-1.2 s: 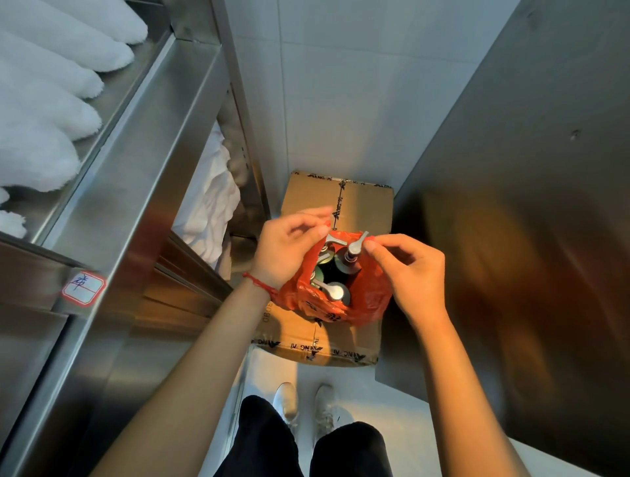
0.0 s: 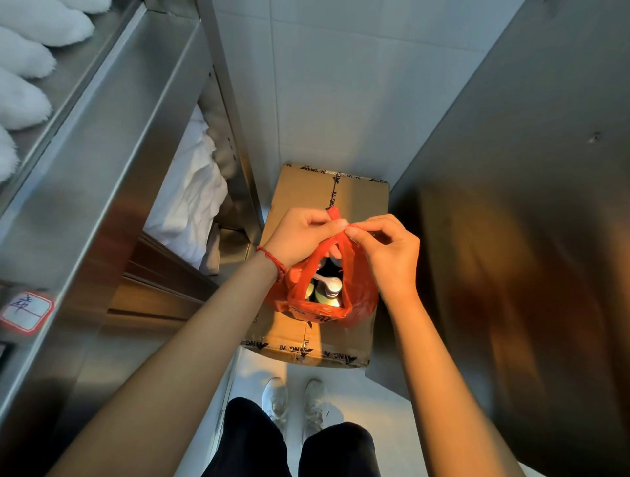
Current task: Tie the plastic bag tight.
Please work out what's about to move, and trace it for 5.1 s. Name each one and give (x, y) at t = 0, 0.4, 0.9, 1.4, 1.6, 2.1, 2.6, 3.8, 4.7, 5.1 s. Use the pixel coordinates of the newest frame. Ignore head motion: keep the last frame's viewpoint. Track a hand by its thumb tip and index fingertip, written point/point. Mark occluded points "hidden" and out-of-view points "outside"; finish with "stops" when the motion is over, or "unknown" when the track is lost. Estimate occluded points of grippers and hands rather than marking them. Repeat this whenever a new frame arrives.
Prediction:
red plastic bag of pump bottles: (327, 278) (317, 283) (320, 283) (323, 282) (325, 280) (321, 277) (325, 282) (327, 344) outside outside
left hand: (343, 221)/(344, 234) (329, 218)/(333, 227) (328, 224)/(332, 218) (327, 227)/(333, 228) (310, 230)/(320, 235) (269, 244)/(271, 245) (345, 236)/(352, 234) (288, 310)/(278, 291) outside outside
right hand: (349, 229)/(352, 224) (322, 250)/(330, 243) (327, 244)/(332, 264) (338, 237)/(338, 235) (356, 241)/(348, 238) (382, 260)/(381, 256) (349, 231)/(347, 224) (334, 287)/(330, 295) outside outside

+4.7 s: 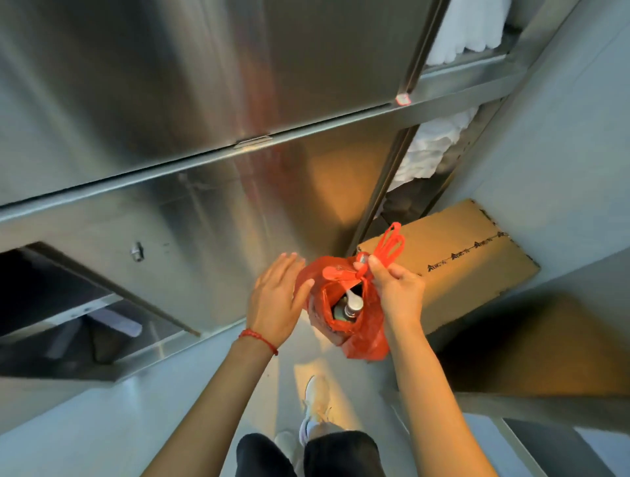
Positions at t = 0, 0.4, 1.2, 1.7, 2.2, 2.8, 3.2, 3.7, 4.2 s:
red plastic bag of pump bottles: (344, 305) (237, 376) outside outside hidden hidden outside outside outside
left hand: (308, 281)/(301, 261) (180, 362)/(167, 347) outside unknown
right hand: (368, 257)/(362, 261) (242, 310)/(235, 317) outside outside unknown

